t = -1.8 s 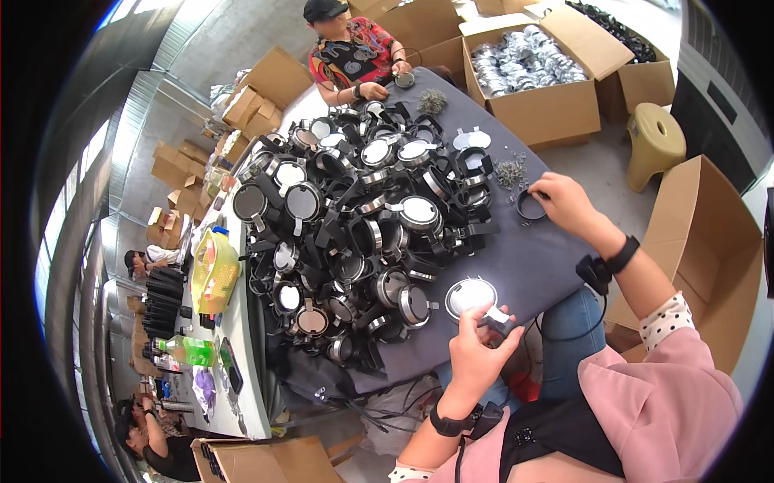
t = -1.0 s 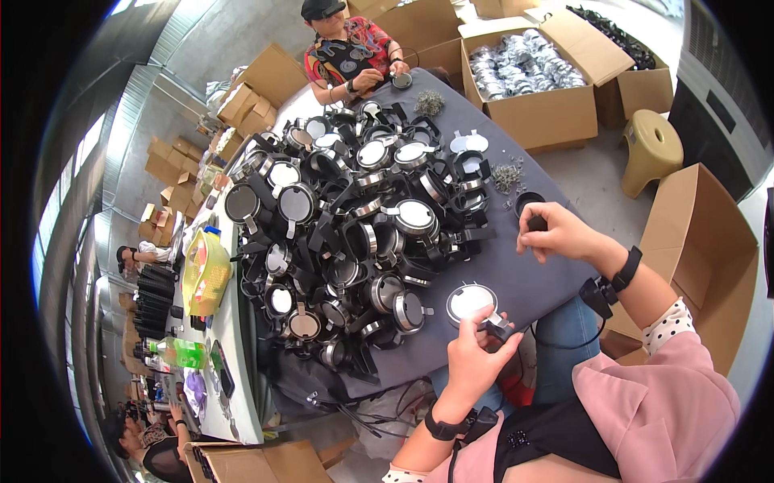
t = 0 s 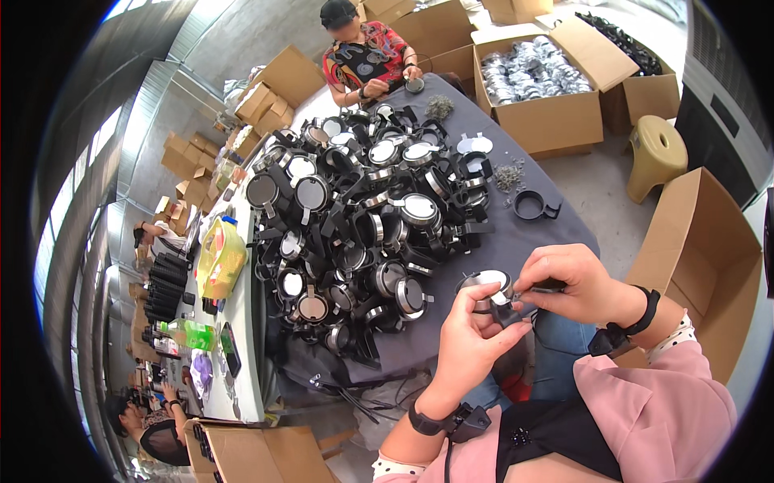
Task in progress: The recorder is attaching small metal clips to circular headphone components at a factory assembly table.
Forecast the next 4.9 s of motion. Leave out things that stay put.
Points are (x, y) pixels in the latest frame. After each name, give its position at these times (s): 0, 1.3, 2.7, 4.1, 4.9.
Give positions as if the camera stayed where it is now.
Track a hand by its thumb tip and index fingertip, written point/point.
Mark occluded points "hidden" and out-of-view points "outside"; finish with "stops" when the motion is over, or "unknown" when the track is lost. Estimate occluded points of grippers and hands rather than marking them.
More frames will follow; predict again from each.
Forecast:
round silver lid assembly with black handle: (486, 291) (483, 288) (418, 290) (435, 301) (451, 302)
small black hand tool: (548, 285) hidden hidden hidden (514, 317)
left hand: (520, 325)/(498, 287) (529, 330)/(497, 285) (430, 314)/(427, 295) (423, 323)/(424, 297) (428, 339)/(434, 310)
right hand: (526, 300)/(520, 288) (526, 304)/(527, 299) (483, 278)/(481, 276) (480, 299)/(476, 294) (496, 324)/(476, 318)

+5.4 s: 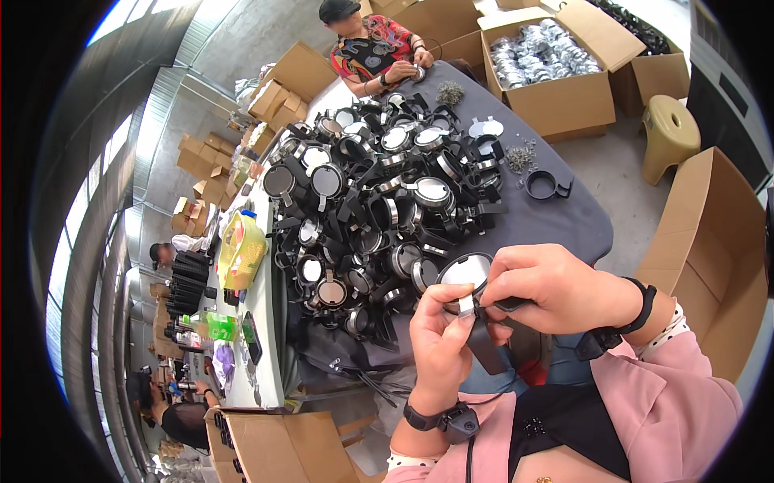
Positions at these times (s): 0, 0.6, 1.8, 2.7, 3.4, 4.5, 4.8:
round silver lid assembly with black handle: (468, 279) (473, 282) (490, 296) (515, 282) (516, 285) (490, 273) (348, 138)
small black hand tool: (513, 303) (524, 299) (518, 292) (523, 279) hidden (533, 255) (533, 255)
left hand: (467, 314)/(467, 286) (468, 319)/(471, 293) (477, 319)/(498, 291) (512, 294)/(498, 289) (518, 294)/(505, 297) (483, 282)/(471, 281) (350, 157)/(351, 167)
right hand: (505, 315)/(494, 303) (503, 321)/(501, 307) (506, 316)/(488, 301) (517, 287)/(513, 274) (526, 295)/(533, 281) (529, 266)/(536, 258) (529, 265)/(537, 257)

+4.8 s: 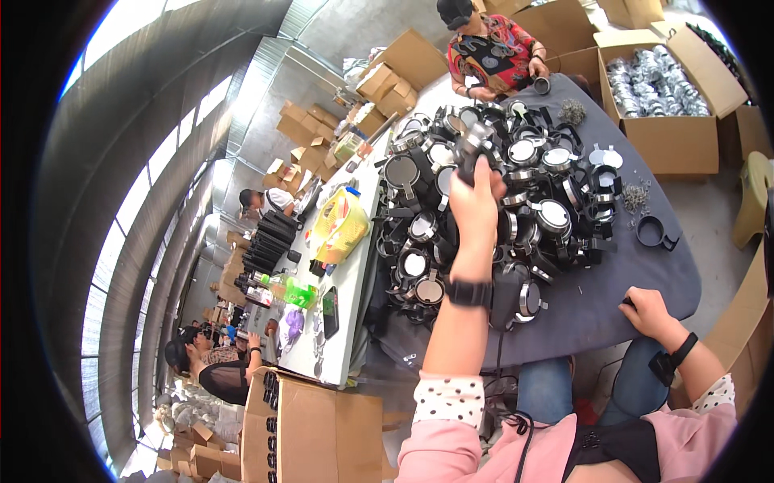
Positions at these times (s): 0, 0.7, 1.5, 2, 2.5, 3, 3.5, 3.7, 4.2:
round silver lid assembly with black handle: (475, 139) (409, 140) stops
black and steel ring with handle: (651, 231) (651, 231) (651, 231) (651, 231) (651, 231) (651, 231) (646, 232) (651, 255) (600, 284)
small black hand tool: (628, 301) (641, 301) (647, 304) (647, 305) (654, 303) (666, 267) (676, 229) hidden hidden
left hand: (486, 164)/(484, 174) (585, 341)/(580, 309) (590, 344)/(583, 313) (589, 344)/(583, 312) (587, 345)/(581, 314) (574, 343)/(572, 315) (574, 341)/(574, 314) (581, 338)/(572, 307) (599, 313)/(580, 272)
right hand: (622, 309)/(631, 303) (638, 300)/(642, 297) (643, 302)/(647, 300) (642, 305)/(645, 302) (648, 301)/(646, 297) (641, 290)/(637, 282) (670, 233)/(677, 220) (673, 247)/(673, 244) (640, 193)/(636, 190)

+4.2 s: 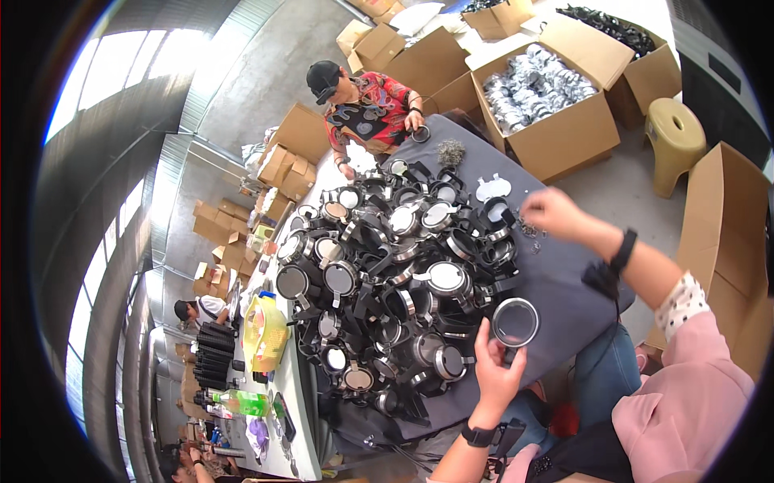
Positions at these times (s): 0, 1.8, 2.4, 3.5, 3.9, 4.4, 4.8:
black and steel ring with handle: (515, 322) (517, 340) (496, 334) (436, 388) (444, 383) (460, 378) (466, 376)
flat silver lid disc with tab: hidden hidden (506, 298) (457, 357) (461, 366) (467, 368) (472, 367)
left hand: (524, 349)/(490, 321) (524, 358)/(511, 339) (484, 357)/(489, 338) (523, 392)/(457, 369) (525, 392)/(469, 368) (529, 395)/(483, 370) (532, 395)/(489, 368)

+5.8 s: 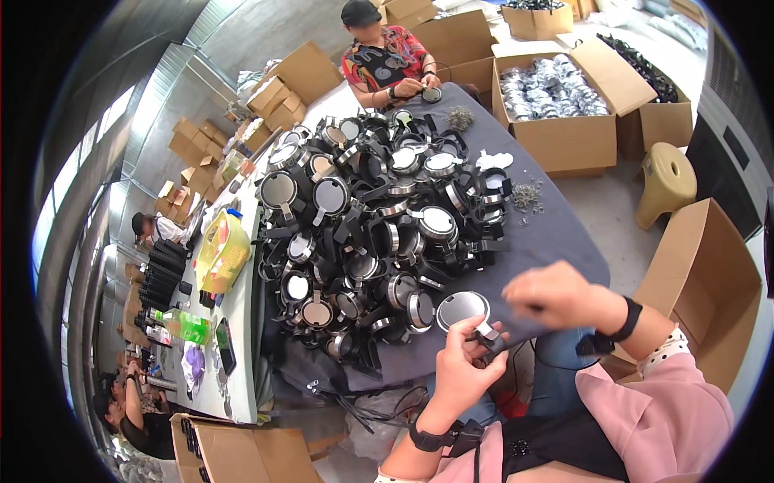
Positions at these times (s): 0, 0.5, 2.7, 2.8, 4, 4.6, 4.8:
black and steel ring with handle: (463, 314) (464, 321) (418, 308) (414, 311) (465, 311) stops
flat silver lid disc with tab: (463, 312) (465, 319) (415, 303) (412, 307) (463, 309) stops
small black hand tool: hidden hidden (488, 282) (489, 283) (526, 331) (520, 330) (518, 318)
left hand: (505, 354)/(481, 318) (498, 359)/(479, 324) (424, 326)/(419, 308) (424, 330)/(417, 311) (469, 351)/(467, 321) (473, 349)/(469, 319) (474, 346)/(471, 318)
right hand: (521, 305)/(518, 297) (547, 210)/(548, 203) (487, 289)/(485, 284) (481, 297)/(480, 294) (500, 343)/(496, 332) (501, 345)/(500, 332) (494, 338)/(500, 327)

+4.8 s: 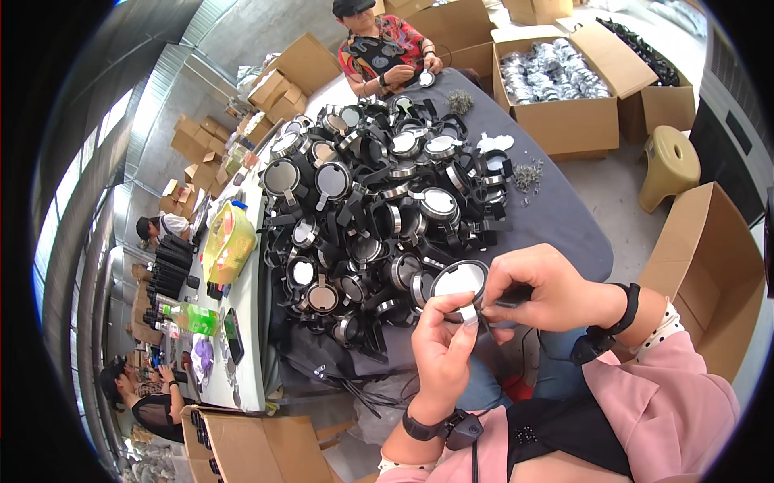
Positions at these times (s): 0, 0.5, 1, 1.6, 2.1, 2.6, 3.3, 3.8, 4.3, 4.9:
black and steel ring with handle: (462, 289) (473, 294) (484, 302) (478, 295) (489, 303) (506, 289) (497, 286) stops
flat silver lid disc with tab: (460, 286) (472, 290) (482, 294) (477, 289) (486, 289) hidden hidden hidden hidden (497, 283)
small black hand tool: (515, 293) (524, 307) (519, 299) (515, 296) (517, 288) (518, 284) hidden hidden hidden (533, 251)
left hand: (473, 322)/(469, 295) (468, 329)/(471, 304) (465, 340)/(488, 303) (474, 327)/(487, 303) (504, 331)/(495, 293) (503, 303)/(488, 297) (501, 299)/(486, 298) (501, 299)/(487, 300) (503, 300)/(488, 305) (495, 293)/(481, 298)
right hand: (491, 314)/(497, 302) (502, 332)/(497, 315) (498, 327)/(507, 304) (498, 326)/(497, 305) (509, 321)/(492, 310) (510, 298)/(499, 283) (511, 300)/(518, 288) (508, 298)/(517, 286) (508, 297)/(515, 286) (533, 262)/(541, 256)

